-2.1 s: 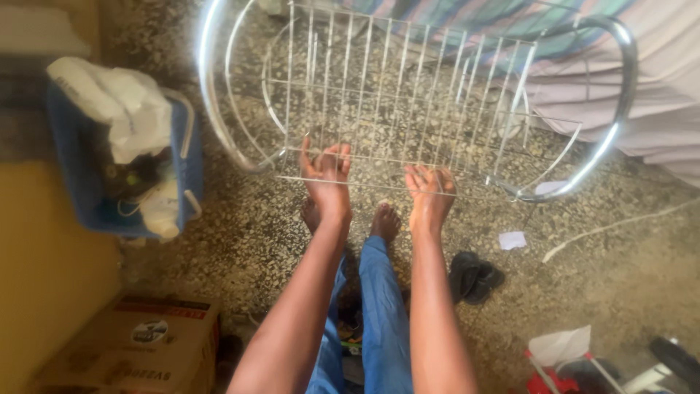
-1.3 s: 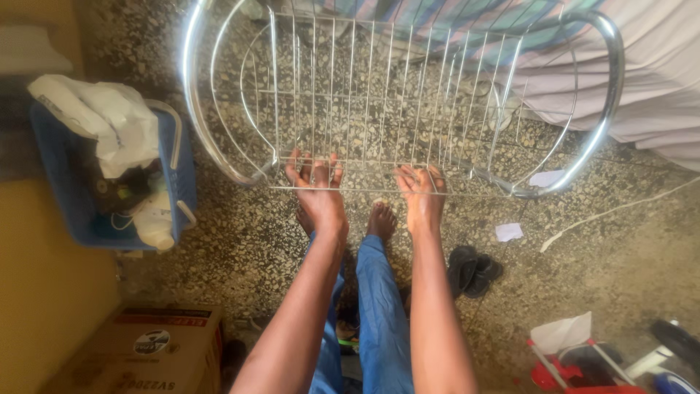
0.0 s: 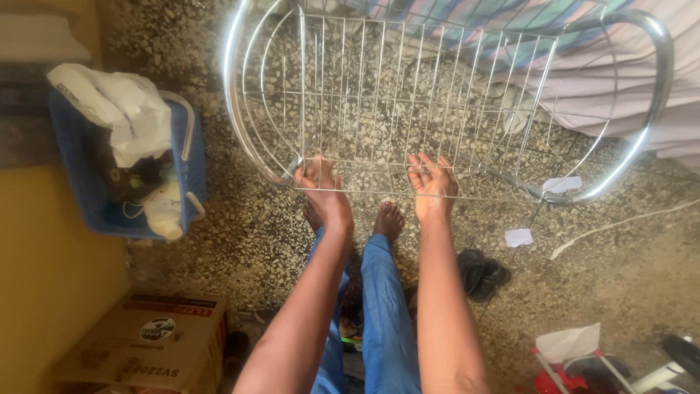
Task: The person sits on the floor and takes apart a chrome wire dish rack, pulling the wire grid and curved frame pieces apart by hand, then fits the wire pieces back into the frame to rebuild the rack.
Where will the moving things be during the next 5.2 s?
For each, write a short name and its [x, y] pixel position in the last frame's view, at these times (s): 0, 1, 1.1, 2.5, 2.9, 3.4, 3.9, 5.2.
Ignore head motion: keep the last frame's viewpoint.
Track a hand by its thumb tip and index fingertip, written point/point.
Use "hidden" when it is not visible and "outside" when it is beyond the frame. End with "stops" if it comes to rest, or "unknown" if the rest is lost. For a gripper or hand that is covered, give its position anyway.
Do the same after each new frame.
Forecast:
chrome tiered wire rack: [427, 104] [412, 101] [412, 101] [422, 103] stops
left hand: [320, 155]/[296, 157] [298, 150]/[295, 148] [296, 152]/[297, 149] [304, 156]/[299, 148] [302, 156]/[298, 148] [301, 157]/[298, 150] [301, 157]/[297, 149] [306, 153]/[296, 150]
right hand: [444, 152]/[443, 146] [437, 151]/[449, 145] [436, 150]/[449, 143] [432, 145]/[450, 139] [433, 147]/[451, 141] [435, 151]/[450, 144] [434, 152]/[448, 145] [427, 139]/[444, 133]

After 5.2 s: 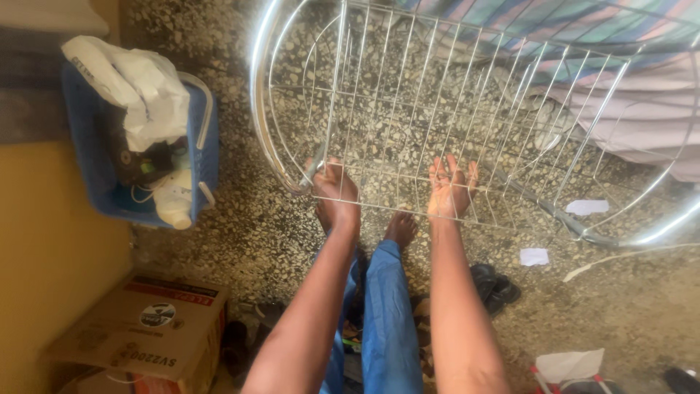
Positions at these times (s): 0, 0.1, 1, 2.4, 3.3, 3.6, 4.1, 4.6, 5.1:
chrome tiered wire rack: [459, 115] [461, 115] [463, 113] [457, 100] [443, 116] [437, 114] [456, 114] [456, 116] [449, 116]
left hand: [330, 158]/[319, 152] [341, 152]/[334, 148] [347, 136]/[344, 130] [322, 140]/[314, 130] [330, 148]/[305, 142] [413, 196]/[403, 175] [519, 175]/[506, 144] [522, 151]/[506, 128] [518, 150]/[502, 129]
right hand: [464, 156]/[481, 149] [464, 155]/[480, 149] [348, 61]/[365, 37] [326, 74]/[342, 75] [380, 128]/[394, 109] [479, 196]/[479, 191] [632, 79]/[609, 70] [616, 45]/[587, 42] [604, 41]/[577, 44]

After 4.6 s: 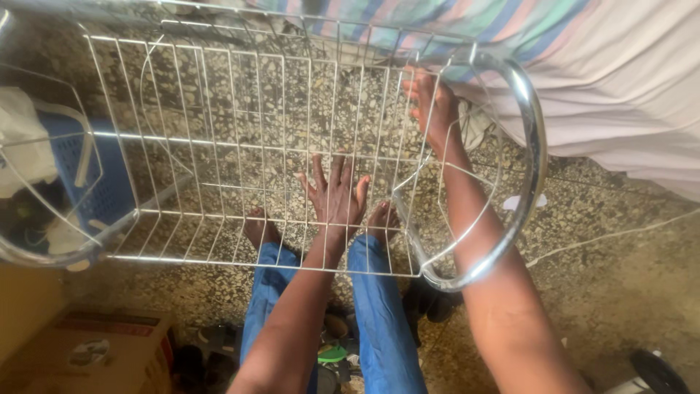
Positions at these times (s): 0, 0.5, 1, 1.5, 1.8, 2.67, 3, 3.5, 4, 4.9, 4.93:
chrome tiered wire rack: [273, 148] [268, 147] [270, 139] [262, 141] [261, 142] [240, 159] stops
left hand: [369, 174]/[352, 149] [367, 173]/[352, 150] [344, 134]/[319, 84] [346, 144]/[312, 86] [347, 154]/[320, 93] outside outside unknown
right hand: [419, 58]/[406, 53] [413, 53]/[400, 54] [416, 87]/[422, 63] [411, 92]/[428, 67] [413, 92]/[422, 74] [596, 308]/[591, 274] outside outside outside outside/[686, 236] [686, 300]/[666, 255]

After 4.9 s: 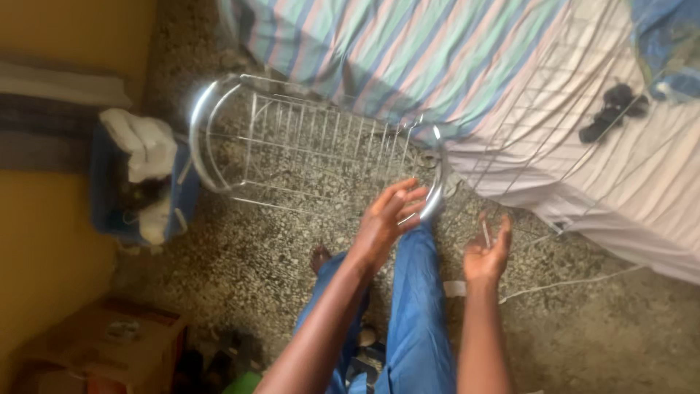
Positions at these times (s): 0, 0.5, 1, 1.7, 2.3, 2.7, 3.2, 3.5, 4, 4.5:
oval wire basket shelf: [563, 126] [486, 218] [467, 308] [331, 332] [302, 278] [311, 253] [312, 224] [318, 220] [318, 213] [319, 212]
left hand: [402, 192]/[413, 182] [354, 239]/[368, 226] [341, 288]/[370, 273] [253, 291]/[272, 284] [251, 258]/[251, 242] [265, 232]/[264, 221] [274, 203]/[267, 190] [288, 194]/[284, 189] [285, 179]/[285, 173] [285, 172]/[295, 172]
right hand: [509, 224]/[508, 212] [433, 300]/[446, 291] [496, 344]/[507, 325] [412, 312]/[420, 295] [375, 293]/[384, 284] [377, 265]/[382, 256] [368, 244]/[372, 237] [364, 234]/[372, 226] [361, 229]/[370, 222] [351, 232]/[360, 225]

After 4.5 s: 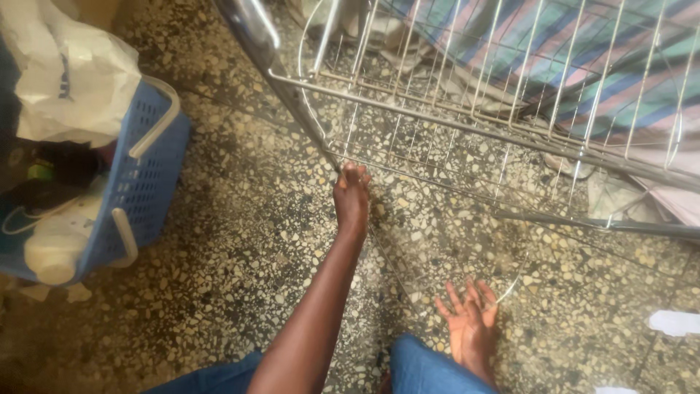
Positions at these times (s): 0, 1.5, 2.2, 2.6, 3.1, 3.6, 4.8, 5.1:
chrome tiered wire rack: [492, 82] [492, 82] [485, 73] [499, 81] [488, 74] [368, 118] [316, 139] [325, 144]
oval wire basket shelf: [427, 246] [475, 308] [487, 349] [487, 349] [487, 349] [487, 349] [487, 349] [483, 324]
left hand: [347, 160]/[359, 167] [408, 328]/[408, 319] [324, 157]/[329, 157] [310, 172]/[315, 180] [290, 226]/[285, 221] [254, 290]/[250, 284] [282, 290]/[281, 280] [279, 287]/[283, 277]
right hand: [471, 297]/[481, 283] [569, 341]/[588, 341] [552, 223]/[553, 220] [585, 234]/[591, 233] [603, 256]/[604, 244] [554, 244]/[566, 247] [512, 169]/[512, 142] [471, 257]/[461, 243]

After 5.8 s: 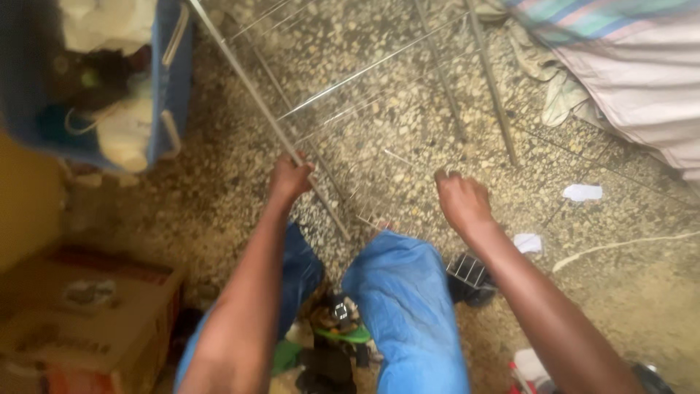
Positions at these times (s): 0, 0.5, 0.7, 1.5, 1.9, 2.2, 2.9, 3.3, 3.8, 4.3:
chrome tiered wire rack: [350, 60] [366, 64] stops
oval wire basket shelf: [454, 224] [481, 213] [502, 203] [523, 158] [536, 169] [508, 177] [461, 177] [456, 192] [420, 180] [419, 193]
left hand: [311, 164]/[303, 156] [367, 271]/[379, 241] [424, 269]/[446, 233] [477, 229]/[458, 234] [452, 219]/[443, 225] [406, 212]/[390, 186] [346, 218]/[334, 199] [346, 217]/[334, 197] [346, 210]/[330, 195] [331, 228]/[329, 212]
right hand: [450, 188]/[446, 184] [451, 132]/[449, 138] [468, 119]/[462, 119] [466, 176]/[475, 167] [474, 221]/[474, 215] [451, 193]/[455, 194] [426, 202]/[459, 206] [404, 190]/[403, 189] [406, 187]/[407, 186] [469, 217]/[480, 201]

